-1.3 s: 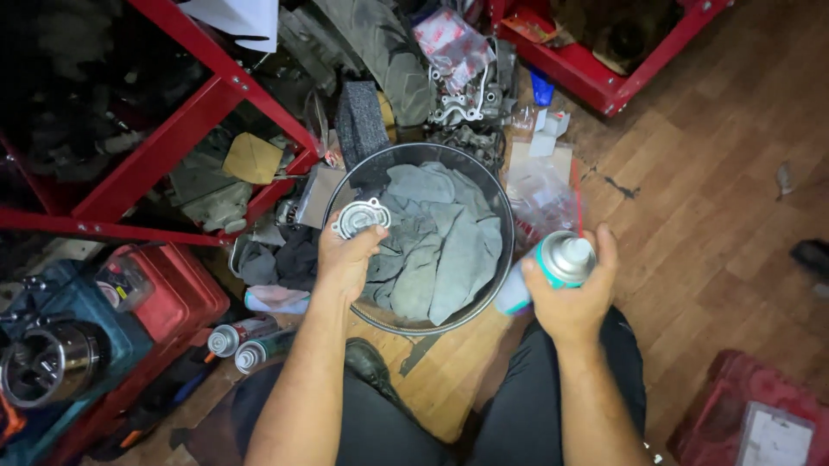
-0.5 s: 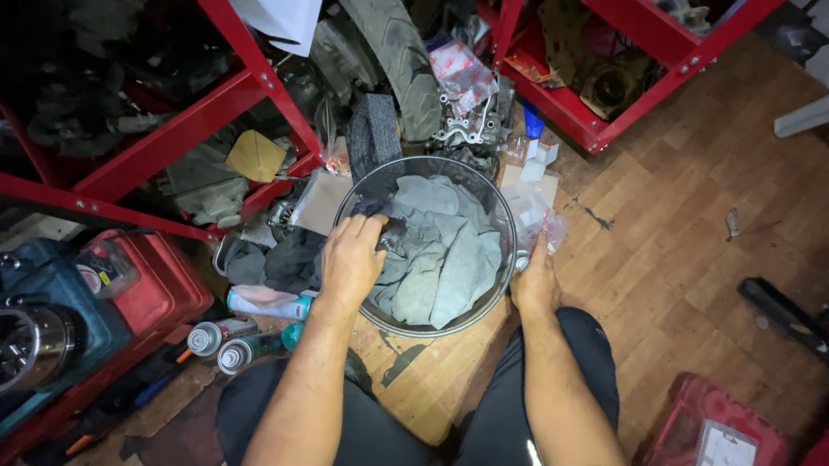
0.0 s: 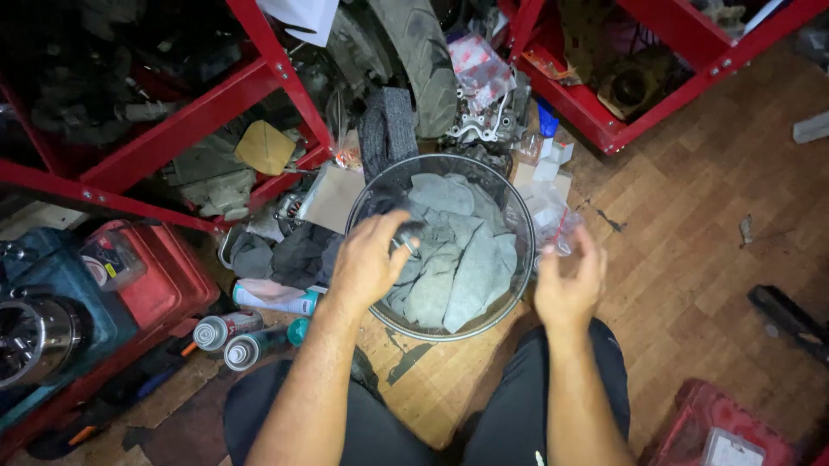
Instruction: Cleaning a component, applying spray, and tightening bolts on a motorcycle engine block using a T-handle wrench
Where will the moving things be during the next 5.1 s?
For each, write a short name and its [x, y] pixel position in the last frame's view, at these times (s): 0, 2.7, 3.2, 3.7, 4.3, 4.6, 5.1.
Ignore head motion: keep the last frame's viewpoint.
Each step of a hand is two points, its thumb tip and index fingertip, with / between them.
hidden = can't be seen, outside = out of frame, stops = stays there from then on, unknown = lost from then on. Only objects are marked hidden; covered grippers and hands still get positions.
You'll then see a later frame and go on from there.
small round metal cover: [405, 239] outside hidden hidden hidden hidden hidden
left hand: [412, 247]/[409, 218] outside unknown

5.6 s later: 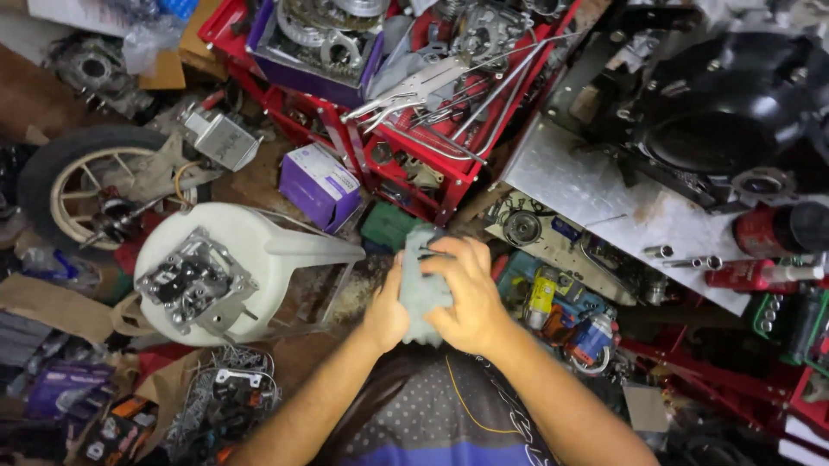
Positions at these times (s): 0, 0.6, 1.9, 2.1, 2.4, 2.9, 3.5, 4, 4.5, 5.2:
small round metal cover: hidden [401, 305] [381, 298] [378, 329] [370, 306] [445, 253] [560, 257] [561, 187] [574, 188] [566, 170]
grey cleaning rag: [421, 287] [431, 291] [400, 279] [399, 301] [397, 288] [454, 285] [579, 313] [606, 299] [587, 282] [593, 267]
left hand: [416, 256]/[426, 247] [393, 259]/[414, 251] [388, 246]/[415, 257] [396, 258]/[405, 277] [384, 248]/[402, 289] [424, 234]/[443, 227] [545, 226]/[561, 237] [559, 165]/[566, 181] [577, 168]/[579, 177] [577, 168]/[557, 155]
right hand: [425, 298]/[428, 265] [439, 291]/[431, 258] [399, 279]/[407, 258] [393, 304]/[388, 262] [406, 295]/[395, 274] [437, 303]/[440, 264] [621, 303]/[600, 289] [660, 294]/[620, 278] [639, 284]/[606, 268] [642, 271]/[610, 255]

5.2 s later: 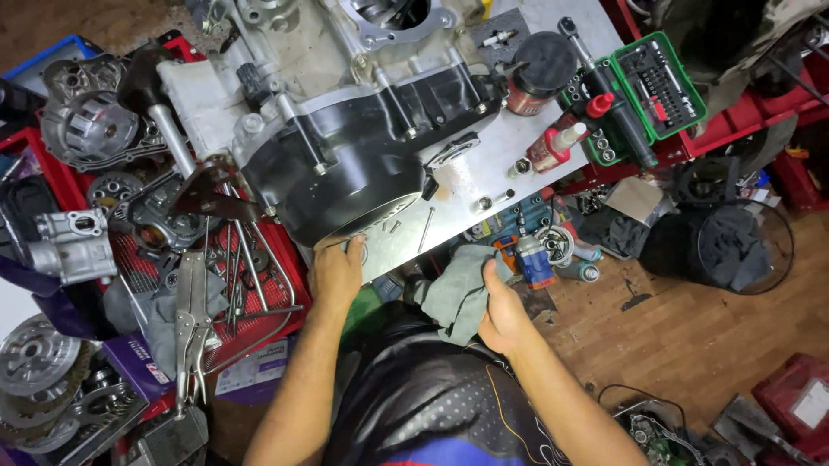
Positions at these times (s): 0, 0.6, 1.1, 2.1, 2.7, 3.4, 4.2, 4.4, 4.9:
small round metal cover: [355, 251] [344, 248] [344, 248] [336, 253] [407, 261] [584, 282] [546, 314] [530, 319] [483, 229]
grey cleaning rag: [460, 293] [445, 265] [399, 281] [348, 287] [407, 302] [476, 308] [506, 299] [499, 305] [345, 291]
left hand: [361, 237]/[341, 234] [418, 252]/[425, 241] [389, 260]/[392, 283] [358, 275]/[322, 246] [410, 286]/[388, 258] [383, 350]/[416, 306] [507, 283]/[491, 257] [491, 279]/[501, 268] [307, 274]/[311, 275]
right hand: [490, 261]/[460, 266] [417, 322]/[410, 303] [421, 304]/[402, 285] [366, 258]/[371, 247] [418, 286]/[412, 235] [571, 314]/[549, 239] [526, 338]/[500, 278] [517, 339]/[497, 286] [498, 239]/[484, 202]

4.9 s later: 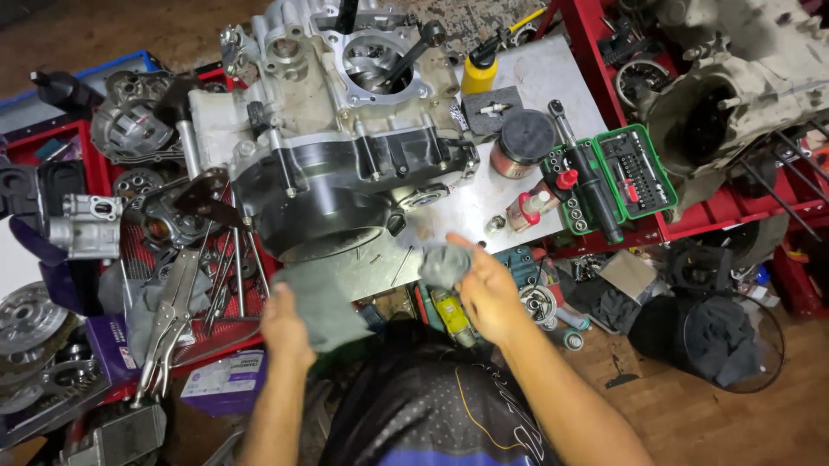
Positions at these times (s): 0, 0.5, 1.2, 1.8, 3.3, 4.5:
small round metal cover: [444, 265] [431, 209] [422, 189] [431, 194] stops
grey cleaning rag: [320, 304] [309, 282] hidden hidden hidden hidden
long steel bolt: [400, 265] [400, 265] [408, 255] [415, 246] [427, 195] [426, 193]
left hand: [287, 281]/[292, 284] [309, 280]/[272, 266] [419, 196]/[372, 161] [434, 198]/[368, 165] [434, 202]/[373, 163] [423, 199]/[376, 167]
right hand: [460, 278]/[455, 244] [462, 208]/[445, 209] [448, 176]/[438, 194] [433, 222]/[417, 226] [431, 208]/[444, 211] [423, 204]/[448, 216]

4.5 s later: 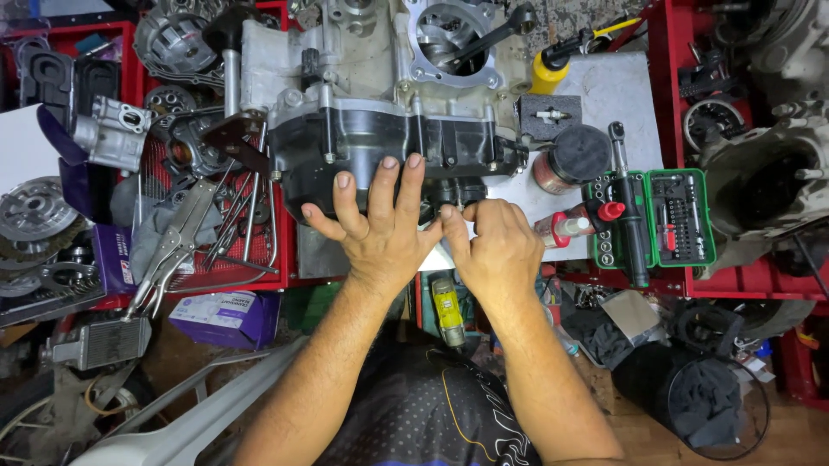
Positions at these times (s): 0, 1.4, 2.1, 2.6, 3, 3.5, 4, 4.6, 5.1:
short steel bolt: hidden hidden [486, 226] [488, 225] [493, 203] [491, 213] stops
short steel bolt: hidden hidden hidden hidden hidden [425, 268] [433, 264] [449, 227] [445, 219]
left hand: [455, 202]/[414, 157] [458, 209]/[421, 162] [373, 242]/[358, 236] [375, 233]/[365, 240] [385, 258]/[384, 258] [417, 276]/[415, 274] [425, 266]/[423, 262] [389, 286]/[388, 274] [366, 310]/[371, 298]
right hand: [453, 208]/[475, 226] [422, 253]/[418, 240] [478, 250]/[474, 246] [487, 241]/[485, 235] [494, 214]/[497, 211] [499, 212]/[470, 234] [440, 265]/[441, 257] [457, 225]/[459, 225] [460, 222]/[450, 226]

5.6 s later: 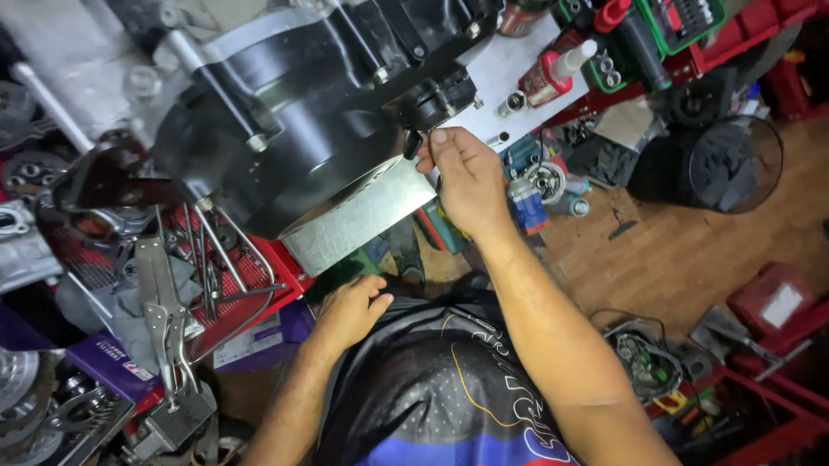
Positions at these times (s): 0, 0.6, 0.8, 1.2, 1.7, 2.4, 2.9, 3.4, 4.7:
T-handle wrench: [223, 252] [223, 252] [223, 252] [176, 211] [128, 224] [516, 319] [526, 267] [530, 267] [537, 259]
left hand: [388, 297]/[384, 282] [384, 306]/[379, 288] [371, 299]/[366, 281] [241, 262]/[234, 256] [218, 271]/[231, 264] [525, 321]/[534, 324] [545, 295]/[556, 294] [602, 374]/[601, 366] [596, 342]/[588, 331]
right hand: [435, 133]/[421, 146] [434, 136]/[423, 146] [439, 161]/[429, 175] [452, 221]/[452, 262] [386, 321]/[391, 311] [537, 384]/[529, 362] [563, 373]/[568, 359] unknown

